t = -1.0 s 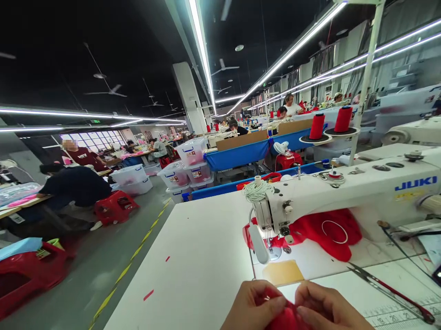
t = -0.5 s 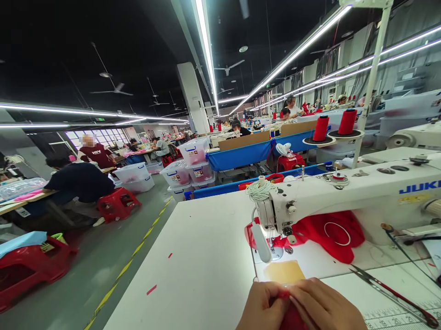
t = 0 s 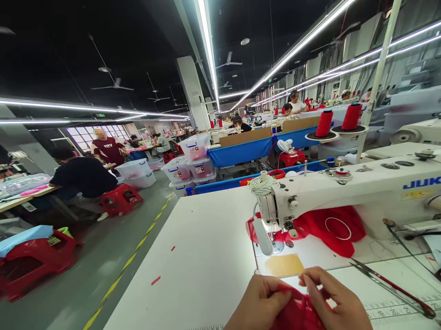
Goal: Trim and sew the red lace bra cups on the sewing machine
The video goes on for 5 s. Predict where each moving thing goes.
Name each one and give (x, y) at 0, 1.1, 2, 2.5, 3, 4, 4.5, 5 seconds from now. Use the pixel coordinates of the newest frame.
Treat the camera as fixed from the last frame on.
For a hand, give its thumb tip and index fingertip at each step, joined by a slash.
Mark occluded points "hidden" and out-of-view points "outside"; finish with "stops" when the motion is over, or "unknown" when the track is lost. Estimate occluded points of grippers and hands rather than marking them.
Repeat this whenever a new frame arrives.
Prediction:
red lace bra cup piece: (296, 312) (302, 329) (301, 311) (299, 310) (301, 320) (295, 320) outside outside
right hand: (303, 277)/(300, 285) (301, 280)/(294, 277) (306, 275)/(303, 283) unknown

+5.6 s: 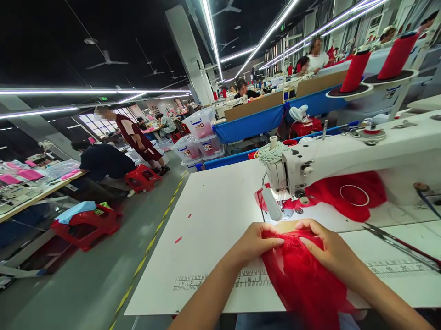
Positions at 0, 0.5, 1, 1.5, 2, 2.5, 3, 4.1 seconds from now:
red lace bra cup piece: (302, 275) (302, 281) (303, 259) (300, 246) (303, 243) (302, 244) (302, 241) (303, 235)
left hand: (287, 240)/(279, 244) (287, 245)/(284, 243) (285, 222)/(278, 226) unknown
right hand: (299, 237)/(295, 229) (300, 246)/(299, 248) (304, 221)/(294, 225) (307, 227)/(285, 224) (301, 215)/(290, 218) (298, 207)/(295, 214) (307, 223)/(288, 221) (316, 212)/(300, 209)

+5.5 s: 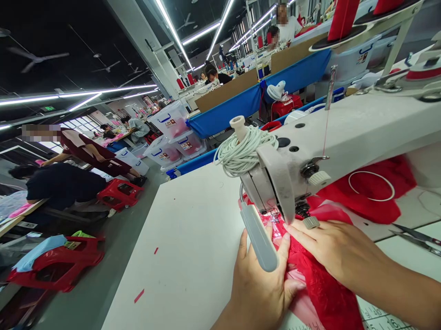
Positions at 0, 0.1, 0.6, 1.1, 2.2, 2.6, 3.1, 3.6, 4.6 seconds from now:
red lace bra cup piece: (314, 275) (315, 276) (314, 277) (314, 277) (316, 274) (314, 272) (312, 267) (310, 266) (298, 245)
left hand: (304, 282)/(288, 235) (304, 282)/(287, 235) (299, 278)/(287, 235) (298, 276)/(288, 233) outside/(292, 242) (327, 313)/(291, 238) (316, 300)/(288, 236) (300, 301)/(294, 314) (296, 269)/(278, 285)
right hand: (318, 234)/(292, 231) (316, 236)/(291, 232) (314, 235)/(290, 226) (314, 235)/(292, 231) (314, 236)/(295, 235) (310, 234)/(294, 232) (303, 235)/(290, 229) (364, 297)/(344, 292) (333, 248)/(330, 250)

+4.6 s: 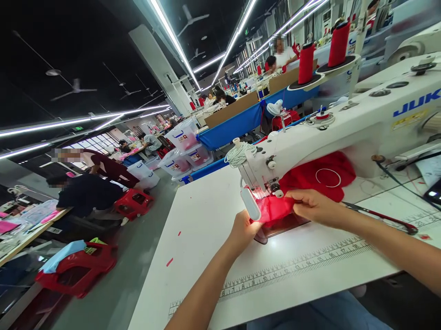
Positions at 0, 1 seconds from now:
right hand: (293, 209)/(292, 211) (287, 188)/(291, 201)

